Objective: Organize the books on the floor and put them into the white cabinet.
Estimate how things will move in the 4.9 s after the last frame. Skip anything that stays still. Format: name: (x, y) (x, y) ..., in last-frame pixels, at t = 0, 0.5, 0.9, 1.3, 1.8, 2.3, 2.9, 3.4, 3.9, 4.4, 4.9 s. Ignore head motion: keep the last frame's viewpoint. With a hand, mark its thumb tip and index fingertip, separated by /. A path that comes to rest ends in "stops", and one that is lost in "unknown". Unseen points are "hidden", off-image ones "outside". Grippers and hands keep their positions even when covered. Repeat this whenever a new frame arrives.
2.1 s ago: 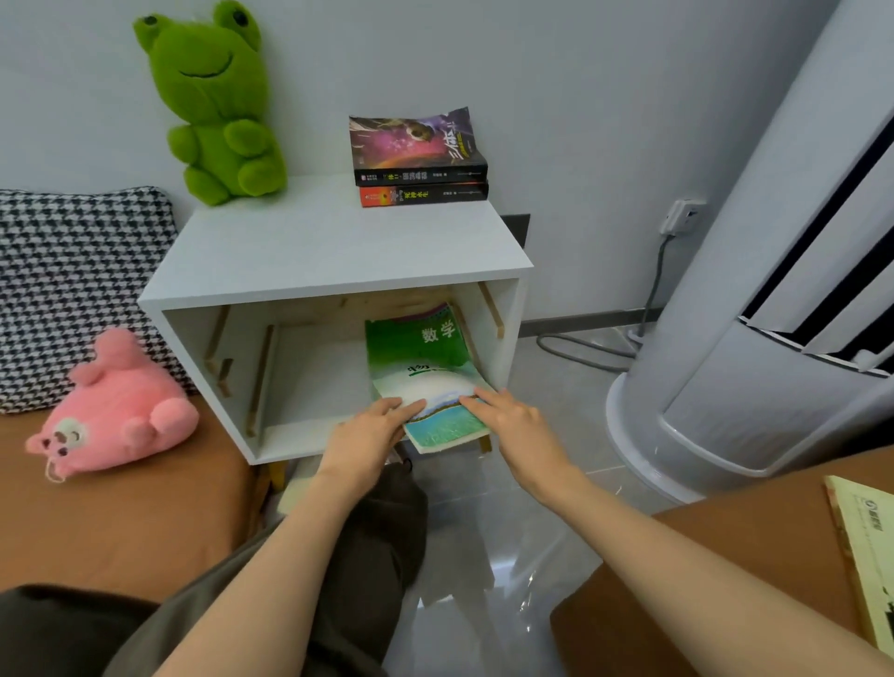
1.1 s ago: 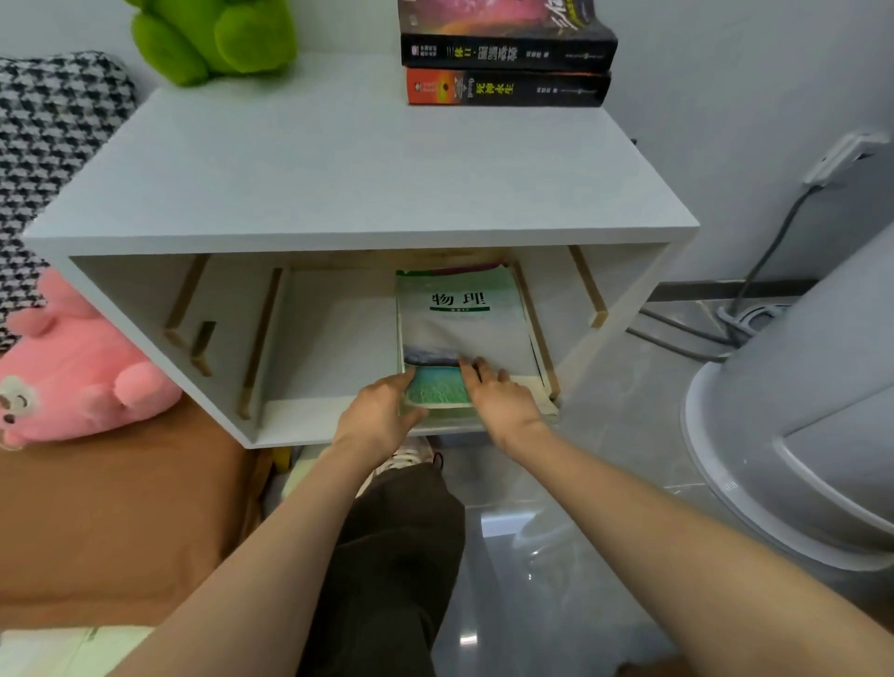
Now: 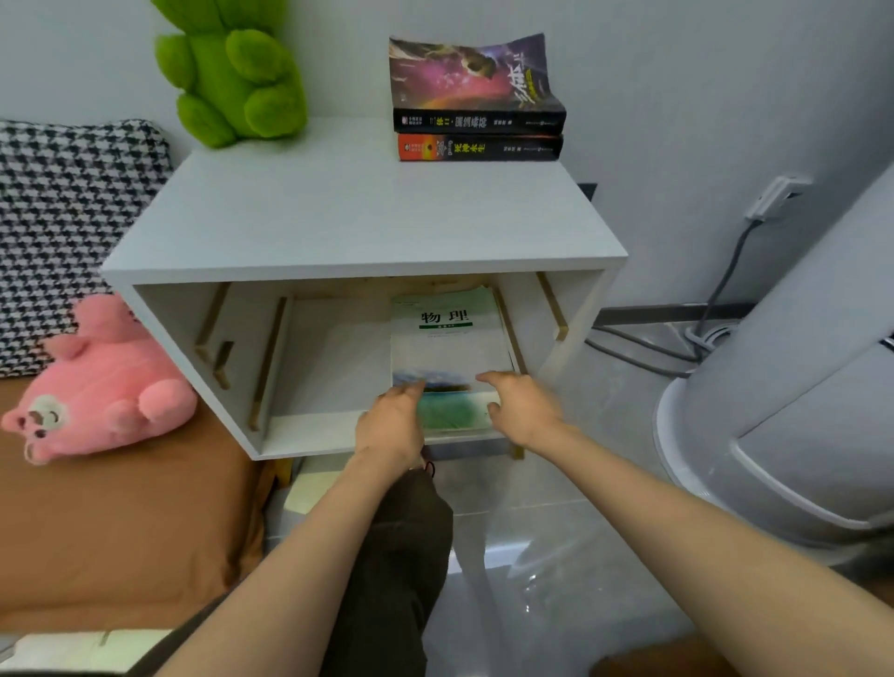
black and grey Three-Body novel: hidden hidden hidden hidden hidden hidden hidden hidden outside outside (492, 72)
left hand: (412, 418)/(418, 371) (482, 305)/(491, 251) outside outside unknown
right hand: (495, 400)/(476, 369) (607, 347)/(580, 285) outside unknown

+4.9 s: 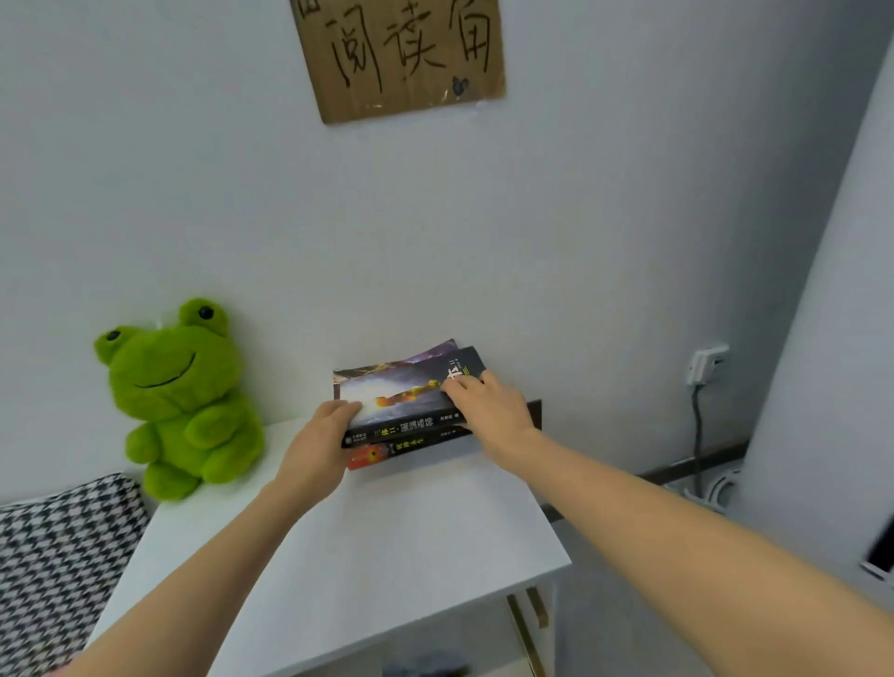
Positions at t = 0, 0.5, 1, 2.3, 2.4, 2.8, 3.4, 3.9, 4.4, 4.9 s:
left hand: (360, 443)/(359, 407) (381, 427)/(350, 380) (373, 415)/(363, 379) unknown
right hand: (475, 425)/(448, 381) (425, 414)/(430, 363) (461, 404)/(454, 368) unknown

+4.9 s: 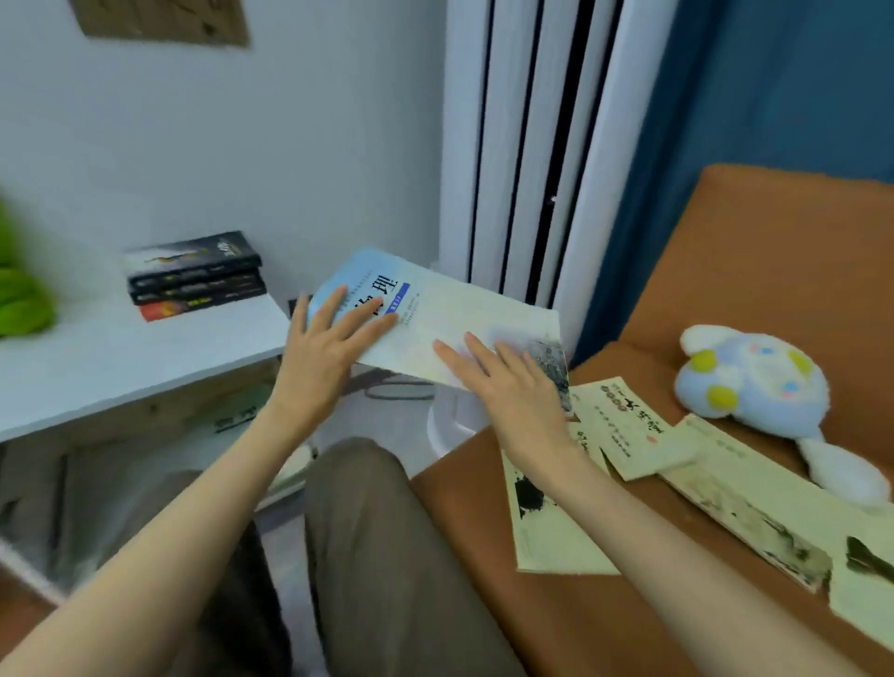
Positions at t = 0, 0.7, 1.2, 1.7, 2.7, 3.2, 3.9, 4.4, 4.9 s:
light blue physics textbook: (440, 328) (170, 422) (179, 506) (202, 458) (236, 437) stops
left hand: (362, 339)/(382, 315) (34, 500)/(79, 438) (61, 561)/(85, 499) (131, 509)/(152, 459) (174, 494)/(178, 472) (163, 511)/(169, 490) (57, 496)/(64, 460) outside outside
right hand: (493, 388)/(447, 344) (246, 394)/(211, 415) (225, 514)/(148, 540) (224, 478)/(160, 468) (268, 483)/(217, 462) (265, 484)/(225, 477) (157, 466)/(124, 449) outside outside

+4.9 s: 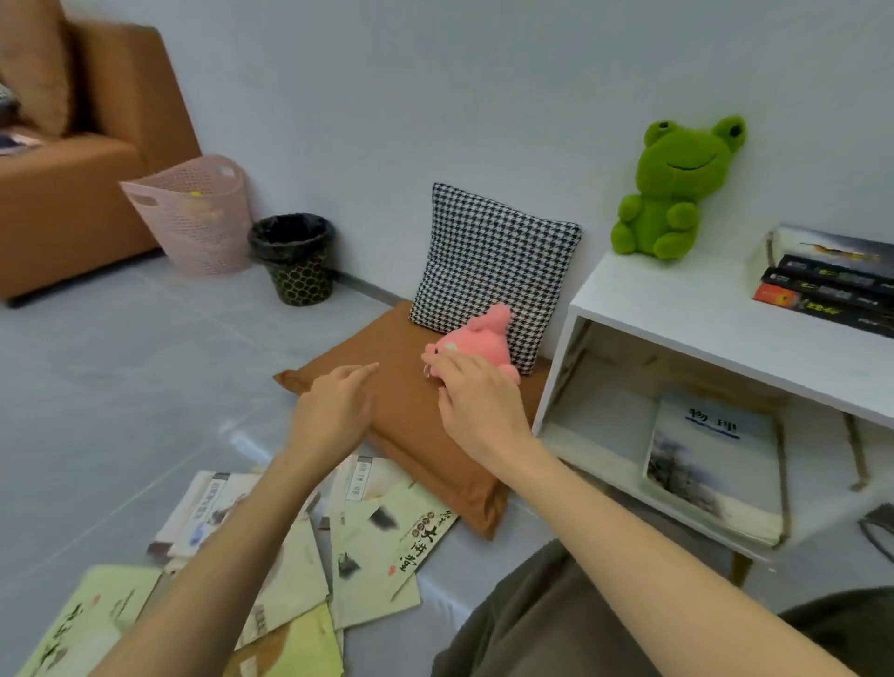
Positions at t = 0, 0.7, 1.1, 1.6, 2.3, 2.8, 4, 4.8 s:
bright yellow book bundled with a pale pink book: (286, 649) (286, 649) (286, 649) outside (252, 667) outside (262, 671) (273, 599)
left hand: (370, 388)/(376, 356) (234, 597)/(237, 563) outside/(212, 666) outside/(259, 644) outside/(262, 653) outside/(269, 667) outside/(264, 643) (243, 607)/(263, 587)
right hand: (447, 388)/(426, 354) (342, 539)/(321, 514) (321, 596)/(294, 575) (331, 585)/(304, 568) (346, 597)/(317, 580) (351, 621)/(318, 610) (341, 658)/(315, 624) (357, 590)/(315, 558)

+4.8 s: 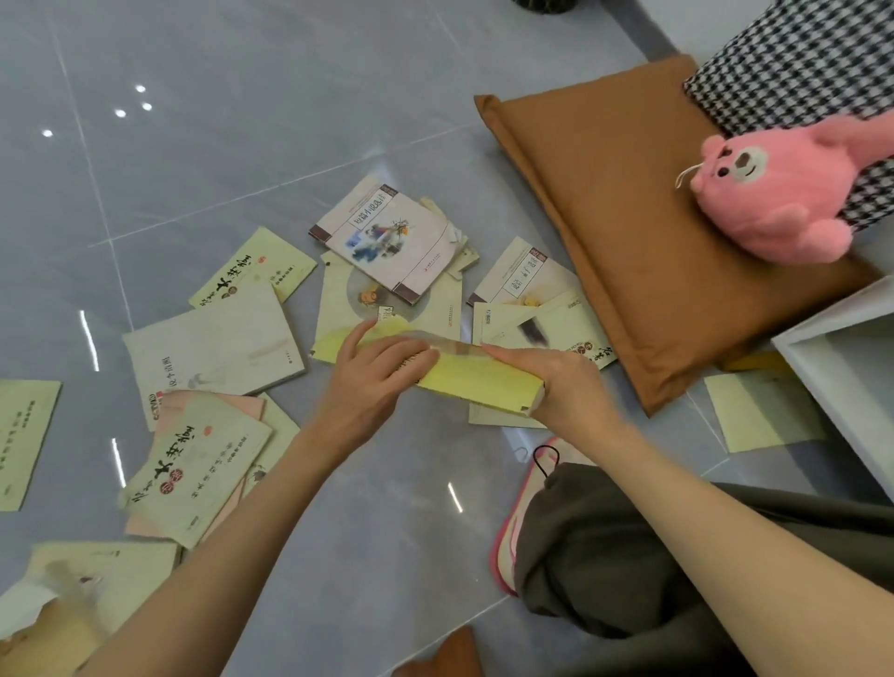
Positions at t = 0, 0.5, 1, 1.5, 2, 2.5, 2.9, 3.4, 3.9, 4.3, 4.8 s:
bright yellow book bundled with a pale pink book: (430, 363) (677, 201) outside outside outside outside stops
cream book with grey circle on cover: (388, 300) (388, 300) (388, 300) (388, 300) (388, 300) (388, 300) (388, 300) (391, 313) (389, 304) (425, 318) (587, 210)
left hand: (397, 352)/(425, 346) (592, 225)/(659, 166) outside outside outside (674, 193)/(714, 142) (431, 315)/(442, 278) (400, 374)/(421, 324) (401, 341)/(426, 298) (412, 348)/(454, 306) (574, 257)/(614, 219)
right hand: (513, 399)/(484, 345) (789, 243)/(737, 206) outside outside outside outside (582, 326)/(568, 283) (522, 359)/(504, 322) (521, 353)/(506, 320) (533, 334)/(512, 281) (727, 253)/(684, 209)

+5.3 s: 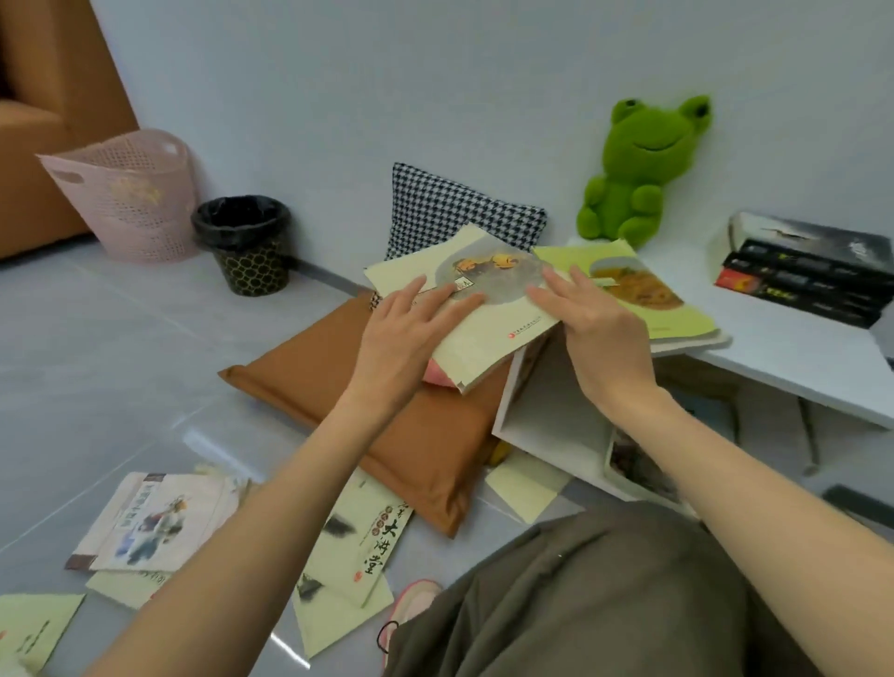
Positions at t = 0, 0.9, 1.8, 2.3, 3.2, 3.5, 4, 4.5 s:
cream book with grey circle on cover: (475, 296) (667, 295) (478, 326) stops
pair of pale green calligraphy booklets: (349, 551) (349, 551) (349, 551) (349, 551) (353, 542) (339, 511) (336, 426) (410, 289)
left hand: (445, 335)/(468, 294) (570, 326)/(603, 282) (297, 534)/(299, 491) (317, 570)/(288, 547) (312, 547)/(303, 519) (302, 509)/(299, 476) (295, 427)/(283, 392) (354, 299)/(336, 271)
right hand: (575, 324)/(536, 290) (702, 339)/(679, 304) (378, 456)/(359, 431) (363, 557)/(347, 519) (401, 584)/(362, 553) (385, 570)/(346, 520) (364, 507)/(349, 433) (467, 341)/(437, 306)

